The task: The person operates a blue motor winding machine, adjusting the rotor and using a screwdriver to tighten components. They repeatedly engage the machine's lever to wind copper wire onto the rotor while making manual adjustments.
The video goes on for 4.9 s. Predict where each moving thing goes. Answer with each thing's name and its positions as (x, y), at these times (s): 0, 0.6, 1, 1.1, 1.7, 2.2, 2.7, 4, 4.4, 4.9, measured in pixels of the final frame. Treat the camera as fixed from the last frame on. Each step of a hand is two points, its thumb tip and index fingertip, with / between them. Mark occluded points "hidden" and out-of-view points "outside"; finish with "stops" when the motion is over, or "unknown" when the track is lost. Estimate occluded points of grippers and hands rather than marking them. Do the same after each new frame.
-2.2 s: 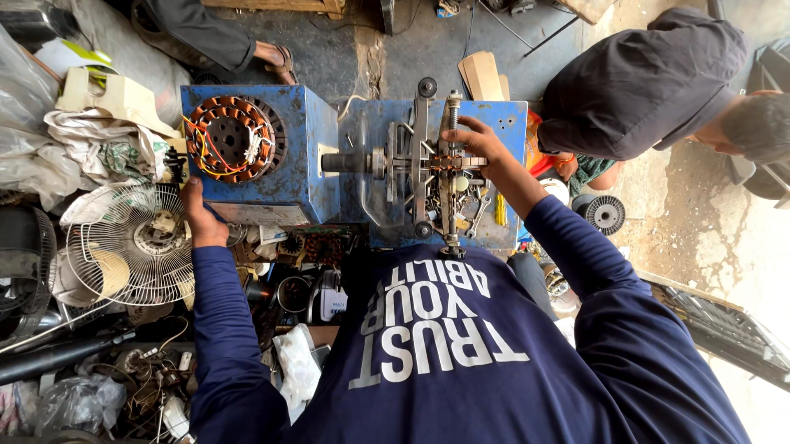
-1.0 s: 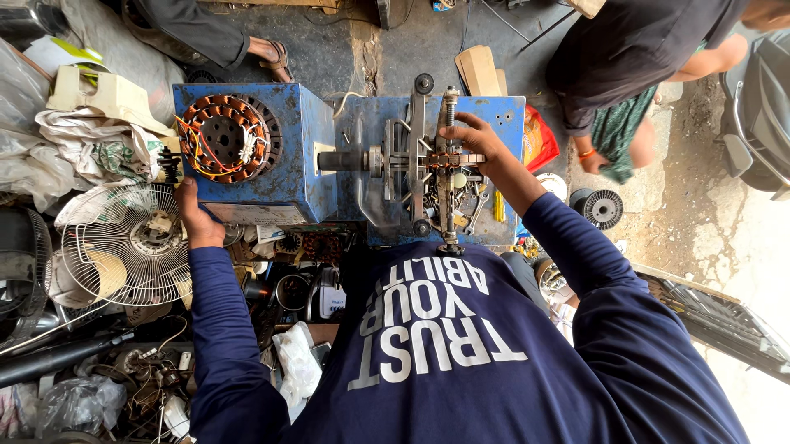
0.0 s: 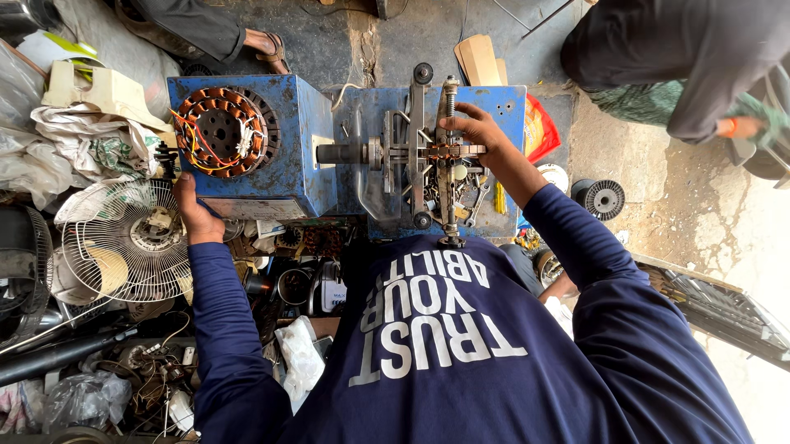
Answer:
partly wound slotted motor core: (456, 150) (455, 151) (456, 149) (456, 150) (453, 149) (456, 144) (452, 140) (455, 134) stops
left hand: (187, 178)/(191, 166) (187, 177)/(189, 168) (185, 175)/(188, 165) (185, 175)/(189, 164) (185, 173)/(192, 166) (190, 168)/(200, 162) (192, 169)/(201, 163) (192, 161)/(192, 151) stops
right hand: (445, 124)/(450, 106) (445, 125)/(450, 107) (445, 122)/(450, 108) (445, 123)/(450, 107) (446, 123)/(453, 108) (447, 116)/(451, 102) (447, 116)/(451, 100) (449, 108)/(455, 96) stops

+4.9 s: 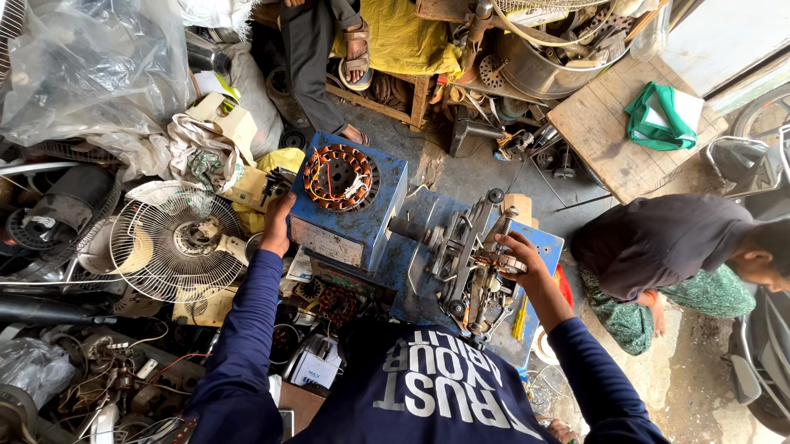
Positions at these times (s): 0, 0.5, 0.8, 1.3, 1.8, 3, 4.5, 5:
partly wound slotted motor core: (499, 261) (499, 260) (503, 259) (505, 258) (505, 258) (513, 251) (539, 247) (539, 247)
left hand: (290, 195)/(296, 195) (290, 194)/(293, 204) (293, 192)/(285, 207) (293, 191)/(293, 203) (293, 192)/(288, 205) (290, 190)/(294, 188) (415, 171)/(410, 159) unknown
right hand: (500, 237)/(504, 232) (500, 236)/(504, 231) (502, 236)/(504, 231) (502, 235)/(506, 229) (502, 236)/(505, 230) (506, 237)/(509, 229) (495, 280)/(520, 267) (343, 390)/(359, 374)

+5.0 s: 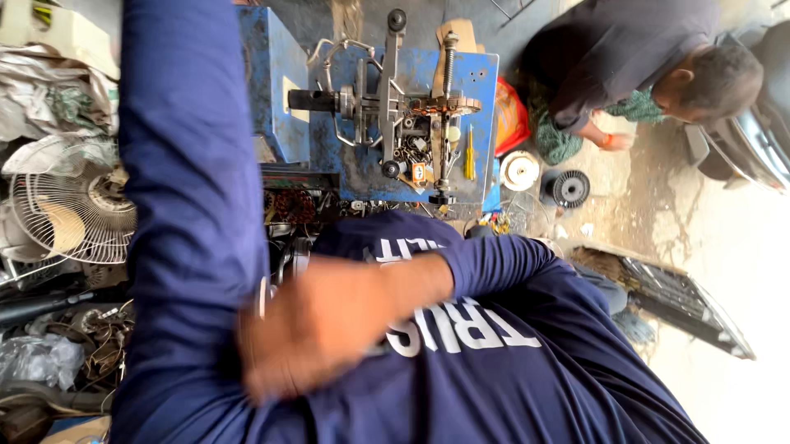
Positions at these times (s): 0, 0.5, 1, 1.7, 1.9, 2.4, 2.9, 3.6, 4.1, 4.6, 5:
partly wound slotted motor core: (446, 106) (446, 106) (473, 129) (480, 123) (479, 119) (477, 95) (473, 102) (489, 115) (494, 110) (490, 111) (501, 113)
right hand: (258, 369)/(272, 342) (408, 147)/(390, 145) (501, 137)/(491, 137) (510, 141)/(498, 138) (507, 139)/(496, 137) (497, 133)/(491, 128) (495, 118)/(480, 124) (488, 135)/(491, 140) (491, 130)/(499, 118) (490, 132)/(494, 119) (496, 137)/(504, 120)

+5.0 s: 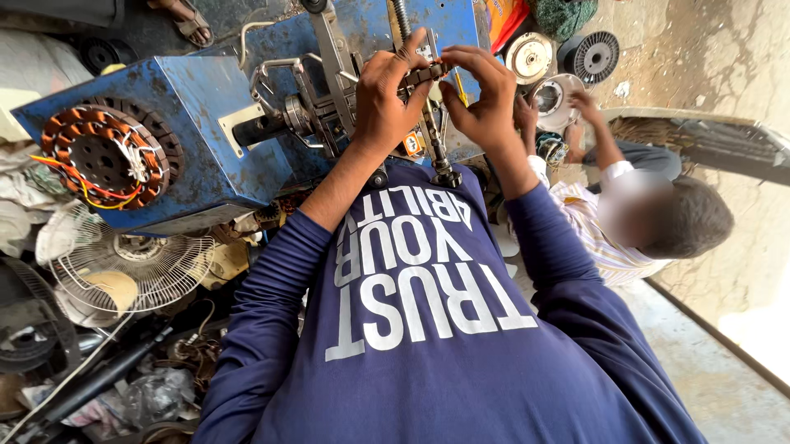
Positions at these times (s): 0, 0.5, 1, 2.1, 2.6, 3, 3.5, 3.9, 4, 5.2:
partly wound slotted motor core: (427, 73) (437, 71) (434, 69) (435, 69) (437, 69) (438, 70) stops
left hand: (430, 81)/(419, 29) (410, 91)/(430, 52) (408, 85)/(425, 31) (409, 81)/(429, 33) (410, 81)/(431, 32) (411, 81)/(430, 34) (412, 81)/(431, 37) (414, 80)/(433, 39) (415, 80)/(433, 38) (433, 85)/(437, 37)
right hand: (446, 83)/(447, 59) (434, 82)/(445, 82) (439, 77)/(449, 85) (441, 76)/(451, 88) (440, 81)/(455, 96) (444, 81)/(456, 92) (439, 92)/(452, 92) (439, 88)/(446, 80) (442, 89)/(446, 81) (445, 93)/(449, 88)

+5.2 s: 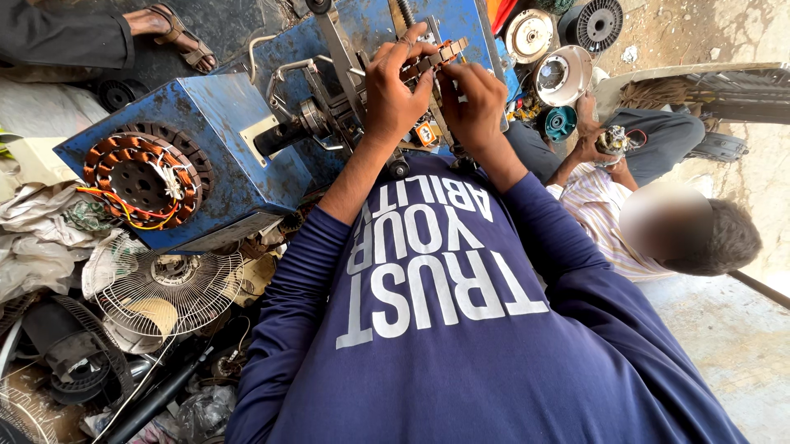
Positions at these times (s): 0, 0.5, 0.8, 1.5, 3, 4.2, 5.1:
yellow-handled screwdriver: hidden hidden hidden hidden hidden (472, 70) (463, 111)
left hand: (428, 71)/(424, 23) (428, 69)/(424, 21) (429, 69)/(425, 22) (437, 79)/(433, 34) (444, 69)/(441, 25) (434, 74)/(422, 24) (422, 77)/(412, 45)
right hand: (442, 77)/(444, 71) (446, 76)/(448, 75) (441, 72)/(441, 70) (430, 93)/(431, 80) (445, 69)/(440, 72) (474, 83)/(481, 71) (469, 126)/(464, 100)

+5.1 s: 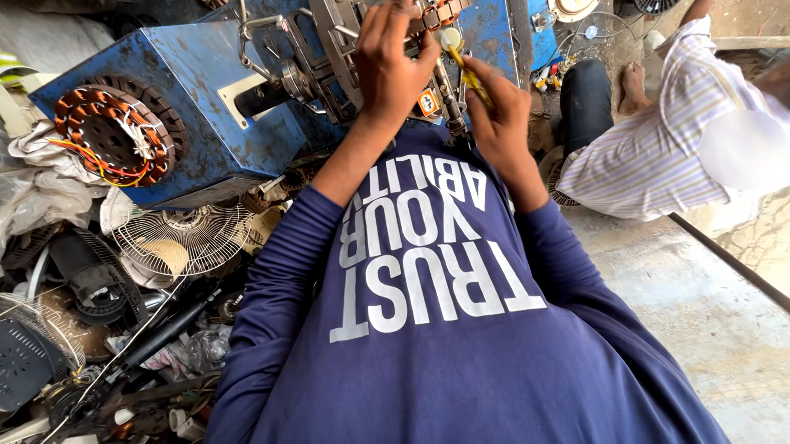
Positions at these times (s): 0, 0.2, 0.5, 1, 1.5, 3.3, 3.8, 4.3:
yellow-handled screwdriver: (468, 74) (461, 75) (461, 75) (456, 75) (450, 67) (459, 81) (489, 43) (460, 15)
left hand: (423, 30)/outside (423, 37)/outside (425, 37)/outside (428, 30)/(420, 11) (431, 32)/(423, 10) unknown
right hand: (473, 93)/(469, 61) (462, 89)/(457, 55) (463, 85)/(458, 53) (461, 88)/(457, 59) (452, 88)/(447, 63) (466, 94)/(466, 72) (489, 55)/(493, 35) (423, 61)/(406, 42)

